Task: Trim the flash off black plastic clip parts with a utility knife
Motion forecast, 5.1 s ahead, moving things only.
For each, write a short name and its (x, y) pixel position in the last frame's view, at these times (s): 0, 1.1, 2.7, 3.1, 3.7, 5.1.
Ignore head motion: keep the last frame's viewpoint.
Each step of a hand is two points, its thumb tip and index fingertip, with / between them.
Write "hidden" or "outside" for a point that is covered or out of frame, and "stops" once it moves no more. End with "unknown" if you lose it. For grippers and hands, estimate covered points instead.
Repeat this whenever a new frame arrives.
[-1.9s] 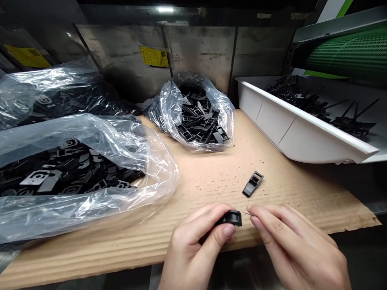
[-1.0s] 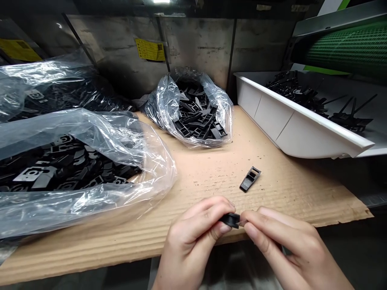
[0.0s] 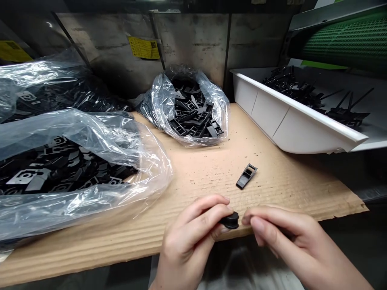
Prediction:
utility knife: (247, 219) hidden hidden hidden (266, 204) (237, 197)
flat black slotted clip lever: (246, 176) (246, 176) (246, 176) (246, 176) (228, 206) (226, 200)
left hand: (218, 224)/(237, 216) (219, 222)/(239, 217) (282, 201)/(271, 200) (248, 190)/(245, 196) (221, 210)/(231, 204) (222, 206)/(226, 209)
right hand: (249, 225)/(246, 243) (261, 244)/(260, 266) unknown

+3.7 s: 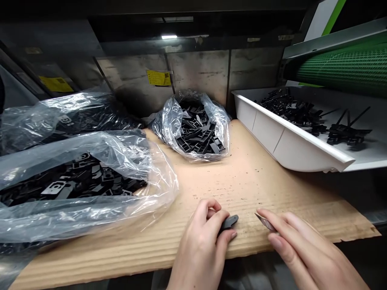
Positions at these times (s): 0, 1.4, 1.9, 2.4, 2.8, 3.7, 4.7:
utility knife: (266, 222) (239, 214) (248, 208) (254, 210) (255, 222) (249, 225) (246, 228)
flat black slotted clip lever: (229, 223) (226, 217) (229, 224) (225, 225) (212, 220) (214, 225) (216, 231)
left hand: (223, 227)/(233, 222) (224, 223)/(228, 227) (222, 227)/(230, 228) (223, 227)/(232, 224) (208, 214)/(213, 222) (210, 220)/(216, 229) (215, 221)/(220, 236)
right hand: (271, 244)/(255, 220) (243, 216)/(243, 229) (244, 209)/(240, 212) (248, 209)/(238, 206) (268, 235)/(249, 219) (265, 238)/(251, 236) (275, 238)/(252, 231)

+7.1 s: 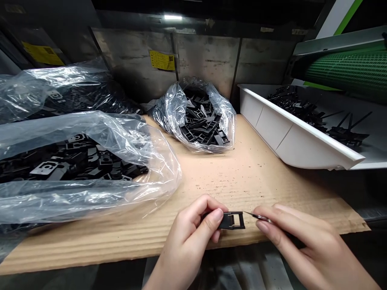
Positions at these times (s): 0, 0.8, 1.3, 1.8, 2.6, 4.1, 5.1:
utility knife: (261, 217) (256, 225) (256, 228) (282, 231) (253, 224) (252, 204) (253, 269)
flat black slotted clip lever: (230, 220) (232, 221) (232, 222) (246, 230) (233, 209) (232, 215) (230, 222)
left hand: (224, 208)/(228, 220) (226, 210)/(229, 226) (227, 214)/(231, 230) (239, 220)/(240, 218) (229, 210)/(244, 214) (230, 211)/(242, 223) (228, 207)/(229, 238)
right hand: (264, 223)/(251, 218) (268, 231)/(251, 224) (263, 229)/(254, 236) (263, 234)/(257, 230) (264, 234)/(246, 215) (258, 215)/(248, 208) (250, 254)/outside

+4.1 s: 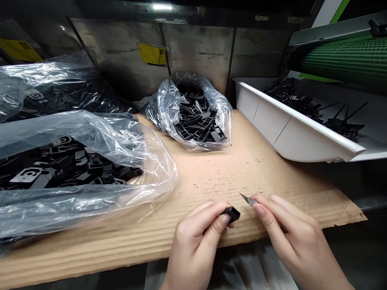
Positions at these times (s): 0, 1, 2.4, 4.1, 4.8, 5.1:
utility knife: (250, 201) (254, 271) (258, 219) hidden (363, 9) (237, 175)
flat black slotted clip lever: (231, 214) (229, 223) (231, 235) hidden hidden hidden
black plastic sprue runner: hidden hidden hidden (379, 13) (272, 142) (228, 196)
left hand: (229, 211)/(242, 223) (226, 207)/(228, 239) (231, 217)/(220, 257) (176, 82)/(174, 101) unknown
right hand: (258, 212)/(247, 206) (251, 256)/outside (234, 204)/(244, 230) outside (330, 34)/outside (230, 174)/(214, 147)

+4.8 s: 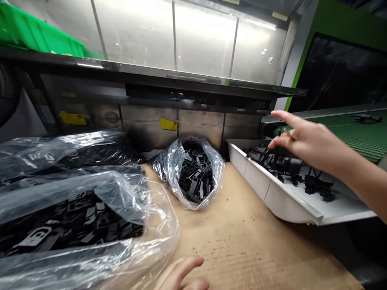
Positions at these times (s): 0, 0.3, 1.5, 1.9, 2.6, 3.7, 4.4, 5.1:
utility knife: (288, 133) (237, 237) (322, 253) (328, 289) outside hidden (262, 289) outside
black plastic sprue runner: (262, 202) (230, 263) (268, 218) (277, 229) stops
black plastic clip body: hidden (216, 286) (217, 275) (232, 278) (240, 289) (236, 281) (235, 284) outside
right hand: (277, 139)/(271, 114) (231, 236)/(216, 206) (288, 239)/(277, 228) outside/(294, 255) outside unknown

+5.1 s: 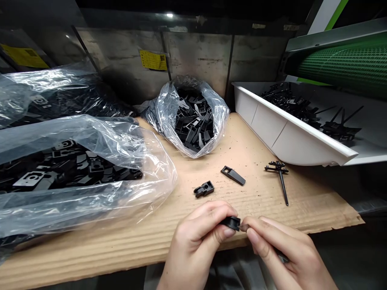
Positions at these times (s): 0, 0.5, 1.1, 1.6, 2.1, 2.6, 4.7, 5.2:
utility knife: (244, 228) (265, 248) (253, 230) (253, 226) (257, 231) (256, 240) hidden (265, 219)
black plastic clip body: (230, 223) (235, 226) (235, 223) (235, 227) (240, 236) (244, 242) hidden hidden
black plastic clip body: (204, 189) (204, 189) (204, 189) (204, 189) (204, 189) (204, 189) (231, 220) (233, 224)
left hand: (234, 224)/(247, 220) (234, 227)/(249, 228) (239, 226)/(248, 225) (242, 232)/(246, 247) (227, 237)/(246, 234) (231, 239)/(250, 238) (235, 226)/(240, 227) (234, 231)/(244, 219)
right hand: (250, 233)/(240, 240) (263, 259)/(252, 263) (257, 238)/(241, 226) (259, 223)/(248, 210) (264, 235)/(265, 258) (255, 243)/(267, 277) unknown

